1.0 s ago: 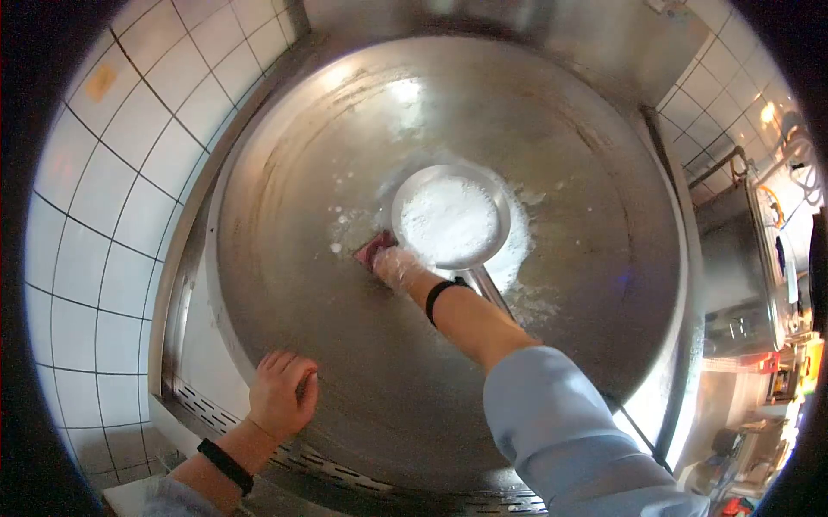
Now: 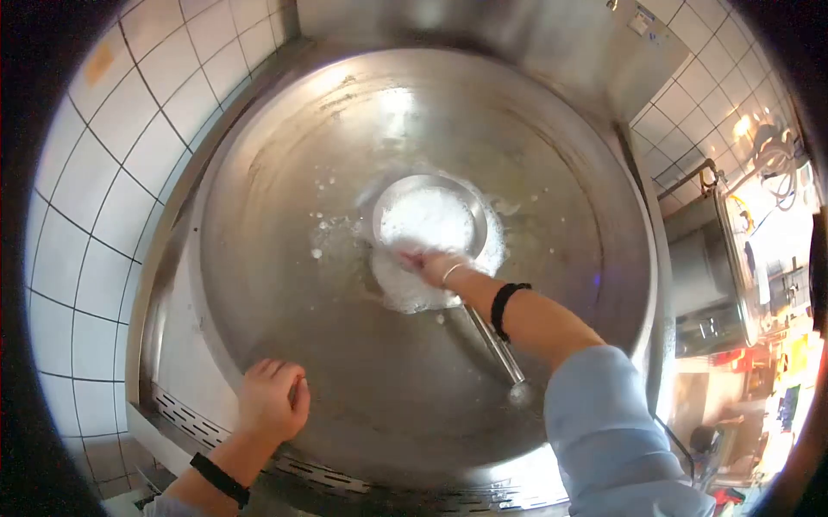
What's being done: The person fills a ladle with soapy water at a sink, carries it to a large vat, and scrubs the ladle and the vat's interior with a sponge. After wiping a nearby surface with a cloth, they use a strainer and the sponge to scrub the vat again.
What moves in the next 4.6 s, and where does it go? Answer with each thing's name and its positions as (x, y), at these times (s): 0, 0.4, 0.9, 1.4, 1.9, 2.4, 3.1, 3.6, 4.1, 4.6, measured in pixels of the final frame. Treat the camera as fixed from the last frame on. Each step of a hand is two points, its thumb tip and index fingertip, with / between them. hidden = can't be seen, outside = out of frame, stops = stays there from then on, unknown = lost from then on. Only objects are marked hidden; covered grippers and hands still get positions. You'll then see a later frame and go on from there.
dark red scouring sponge: (408, 258) (457, 263) (454, 253) (433, 235) (347, 414) (270, 352) (427, 450) (383, 420) (315, 359) (256, 247)
large steel ladle: (430, 224) (444, 222) (448, 220) (447, 221) stops
left hand: (302, 384)/(301, 379) (297, 385)/(298, 380) (294, 387)/(295, 381) (294, 384)/(293, 366) (294, 375)/(277, 339) (283, 375)/(262, 338) (275, 371)/(256, 335) (275, 368)/(257, 332) (282, 370)/(264, 335) (289, 371)/(273, 334)
right hand: (411, 266)/(411, 251) (476, 261)/(470, 254) (456, 254)/(453, 241) (431, 239)/(434, 227) (371, 414)/(361, 404) (282, 370)/(271, 372) (410, 440)/(410, 438) (387, 413)/(383, 411) (331, 357)/(328, 355) (279, 277)/(267, 278)

